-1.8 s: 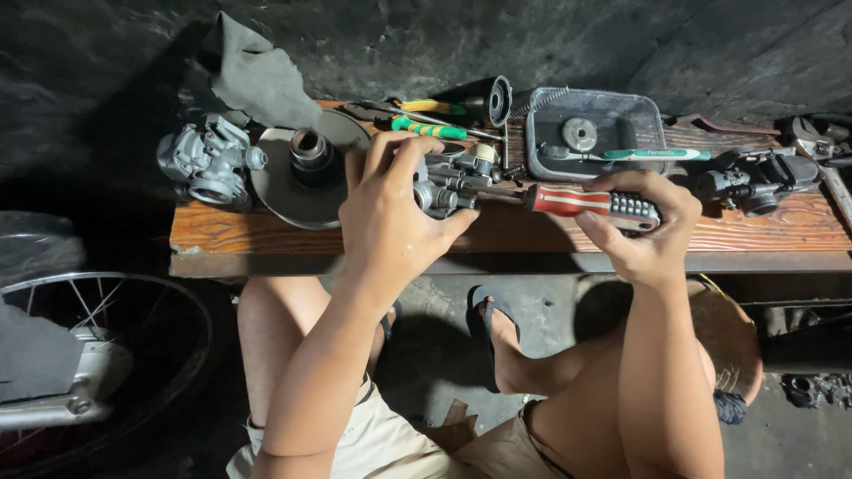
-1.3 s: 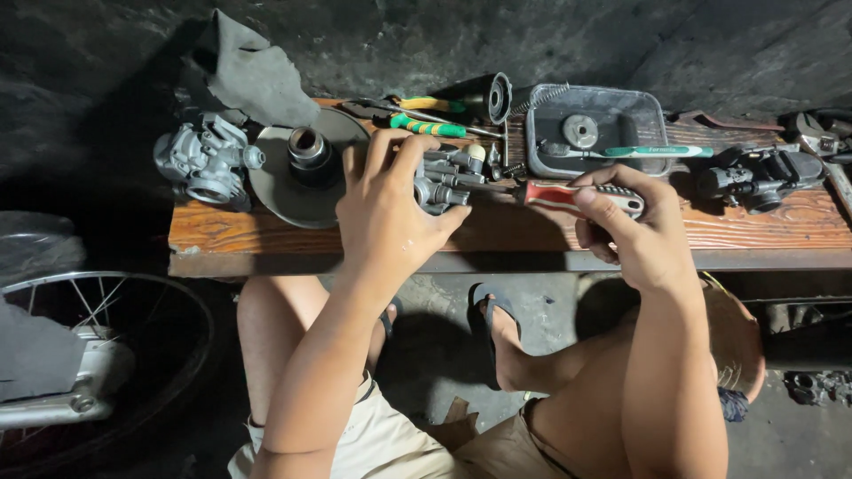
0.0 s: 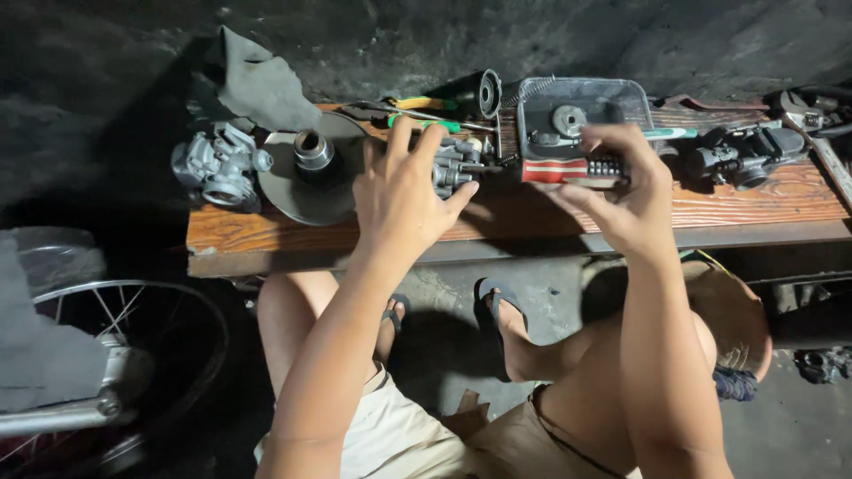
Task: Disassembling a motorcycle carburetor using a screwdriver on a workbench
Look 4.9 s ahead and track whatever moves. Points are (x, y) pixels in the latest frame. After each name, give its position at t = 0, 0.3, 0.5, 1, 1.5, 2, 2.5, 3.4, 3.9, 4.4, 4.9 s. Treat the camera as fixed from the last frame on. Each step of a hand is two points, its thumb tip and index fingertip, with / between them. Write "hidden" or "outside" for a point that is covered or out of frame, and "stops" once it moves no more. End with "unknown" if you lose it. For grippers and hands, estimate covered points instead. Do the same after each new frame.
stars-and-stripes handled screwdriver: (559, 170) (560, 165) (557, 179) (576, 181) (574, 187) (568, 179) stops
left hand: (467, 193)/(442, 143) (465, 189)/(436, 139) (463, 186)/(417, 126) (475, 191)/(444, 129) (477, 191)/(433, 130) (473, 185)/(422, 125) stops
right hand: (553, 187)/(582, 132) (559, 179)/(602, 128) (610, 156)/(590, 141) (578, 177)/(621, 135) (617, 172)/(603, 151) (593, 179)/(608, 141) (574, 195)/(614, 151) (589, 185)/(634, 140) (599, 176)/(614, 149) (595, 181)/(615, 144) (574, 188)/(617, 144)

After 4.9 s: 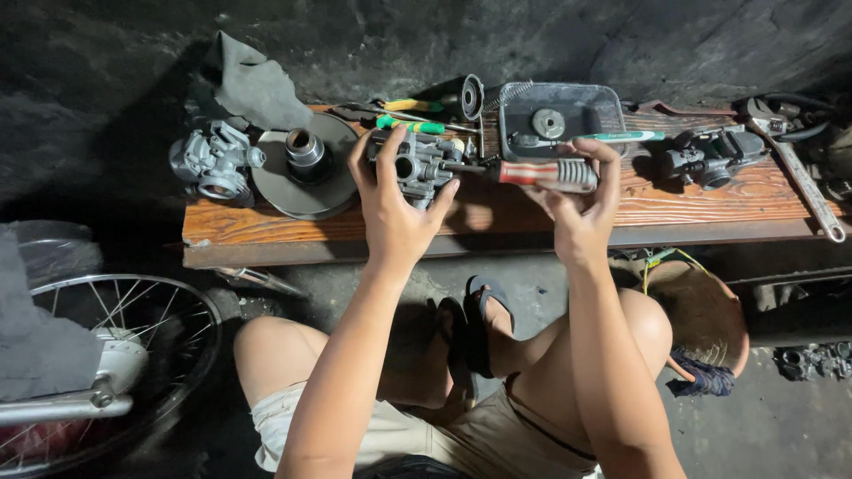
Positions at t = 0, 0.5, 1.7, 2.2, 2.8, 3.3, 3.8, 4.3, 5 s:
stars-and-stripes handled screwdriver: (535, 174) (535, 176) (538, 170) (558, 191) (537, 195) stops
right hand: (546, 185)/(585, 144) (562, 182)/(593, 147) (568, 166)/(579, 151) (567, 185)/(592, 174) (541, 195)/(553, 181) (504, 188)/(508, 178) (448, 170)/(451, 162) (493, 179)/(497, 173) (560, 208)/(562, 169)

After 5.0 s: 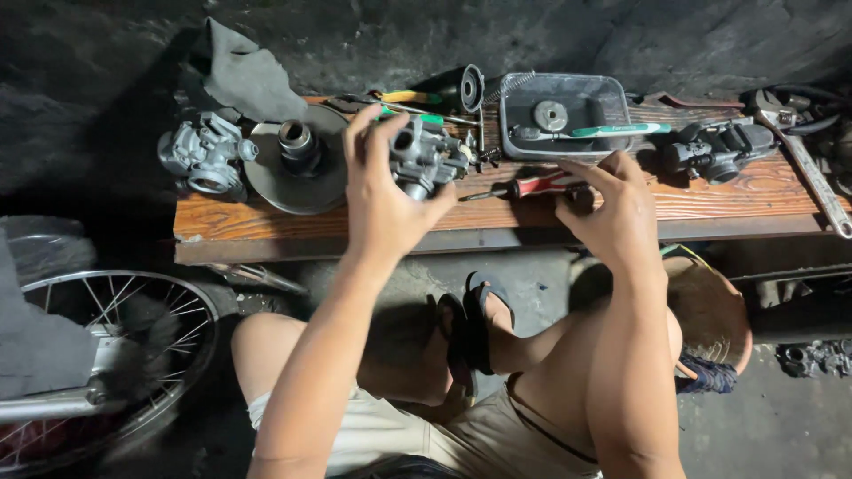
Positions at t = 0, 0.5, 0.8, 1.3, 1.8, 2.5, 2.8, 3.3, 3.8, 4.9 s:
grey metal carburetor body: (419, 156) (426, 156) (418, 153) (425, 160) (439, 180) (418, 165) (420, 161) (428, 158) (432, 165) (422, 163)
stars-and-stripes handled screwdriver: (545, 185) (555, 193) (554, 194) (553, 192) (573, 203) (574, 199) (587, 188) (585, 179) (584, 184) hidden
black choke valve with cream cap: (462, 156) (464, 165) (465, 170) (467, 179) (467, 192) (455, 144) (455, 136) (463, 131) (470, 141) (462, 145)
left hand: (446, 187)/(404, 117) (447, 189)/(428, 123) (441, 179)/(416, 109) (448, 201)/(415, 140) (450, 220)/(440, 160) (441, 189)/(401, 140) (445, 183)/(409, 136) (450, 172)/(418, 129) (461, 183)/(426, 136) (449, 193)/(420, 139)
right hand: (562, 204)/(564, 163) (555, 207)/(565, 169) (559, 210)/(563, 177) (548, 214)/(556, 174) (549, 211)/(558, 175) (548, 206)/(557, 178) (559, 198)/(579, 176) (559, 195)/(579, 176) (558, 193)/(584, 175) (545, 201)/(563, 158)

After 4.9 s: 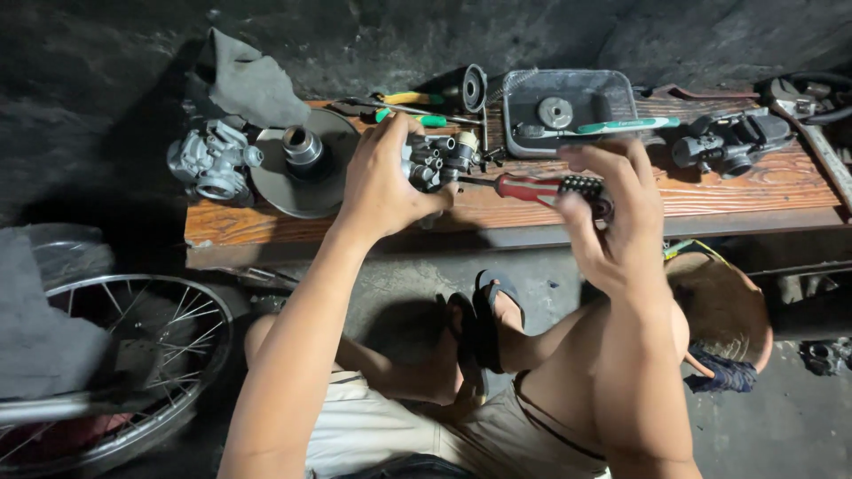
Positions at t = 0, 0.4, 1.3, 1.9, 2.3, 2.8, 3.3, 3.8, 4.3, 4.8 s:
right hand: (547, 200)/(565, 156) (568, 202)/(569, 155) (534, 192)/(559, 150) (549, 197)/(565, 156) (558, 195)/(569, 153) (541, 205)/(570, 151) (555, 198)/(579, 148) (576, 193)/(582, 148) (573, 182)/(579, 159) (574, 195)/(587, 149)

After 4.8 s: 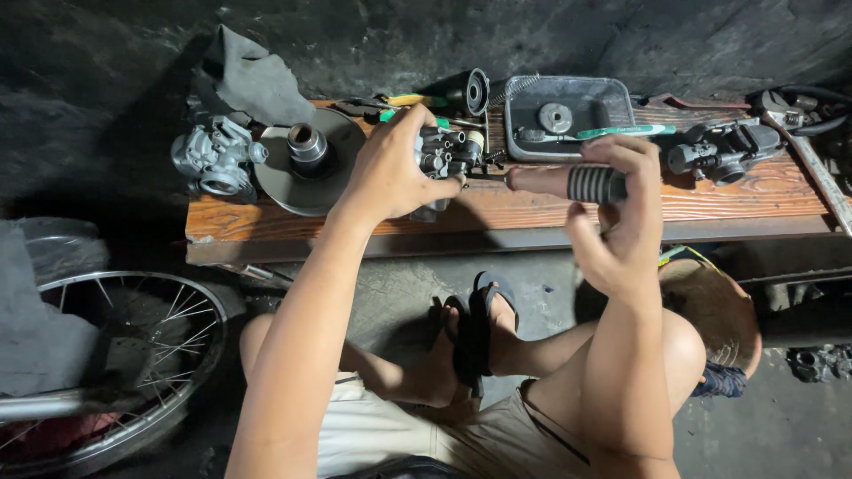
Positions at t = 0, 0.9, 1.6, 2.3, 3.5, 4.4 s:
grey metal carburetor body: (434, 156) (434, 156) (432, 155) (433, 156) (432, 159) (430, 178)
stars-and-stripes handled screwdriver: (551, 181) (557, 177) (580, 187) (585, 196) stops
black choke valve with cream cap: (471, 144) (471, 144) (469, 142) (469, 141) (468, 143) (497, 161)
small grey metal choke housing: (458, 168) (458, 168) (457, 164) (457, 165) (455, 169) (478, 186)
left hand: (460, 191)/(434, 135) (464, 188)/(434, 133) (461, 185)/(429, 133) (461, 187)/(429, 133) (461, 189)/(429, 135) (456, 223)/(425, 148)
right hand: (578, 197)/(591, 152) (587, 179)/(600, 154) (577, 194)/(608, 170) (497, 194)/(495, 185) (483, 199)/(489, 185) (497, 179)/(497, 151)

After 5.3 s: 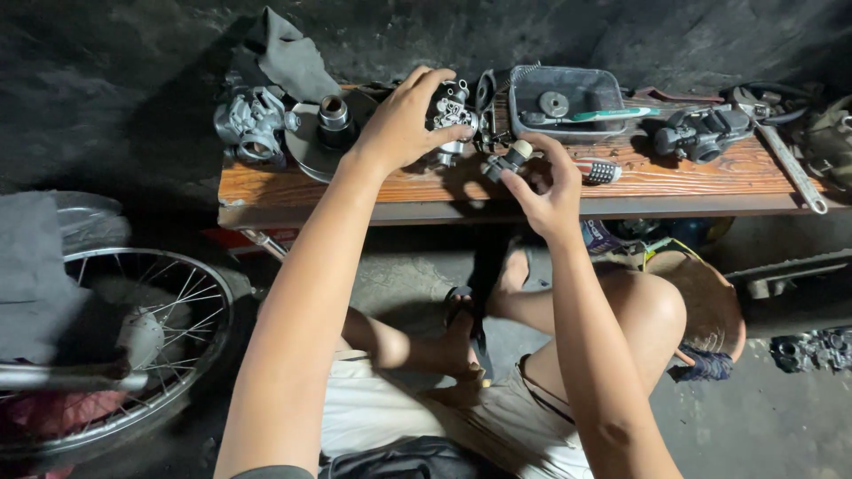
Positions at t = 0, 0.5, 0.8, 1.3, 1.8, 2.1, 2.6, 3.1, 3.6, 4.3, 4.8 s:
black choke valve with cream cap: (518, 153) (514, 170) (505, 174) (500, 173) (502, 173) (506, 178) (501, 169) (486, 171) (505, 166) (535, 157) (559, 164)
small grey metal choke housing: (495, 168) (494, 184) (482, 182) (480, 178) (482, 176) (483, 180) (485, 174) hidden hidden (463, 168) (524, 122)
left hand: (471, 131)/(453, 74) (505, 201)/(511, 161) (497, 192)/(500, 158) (488, 183)/(500, 157) (487, 185)/(500, 152) (490, 196)/(501, 154) (492, 188)/(493, 155) (490, 183)/(469, 165) (482, 174)/(457, 202) (474, 175)/(467, 161) (523, 139)/(531, 101)
right hand: (506, 170)/(521, 138) (488, 182)/(512, 156) (518, 175)/(507, 158) (508, 181)/(507, 156) (499, 191)/(506, 161) (497, 190)/(504, 163) (503, 157)/(494, 168) (499, 152)/(498, 184) (498, 163)/(489, 192) (560, 141)/(532, 144) (551, 156)/(547, 163)

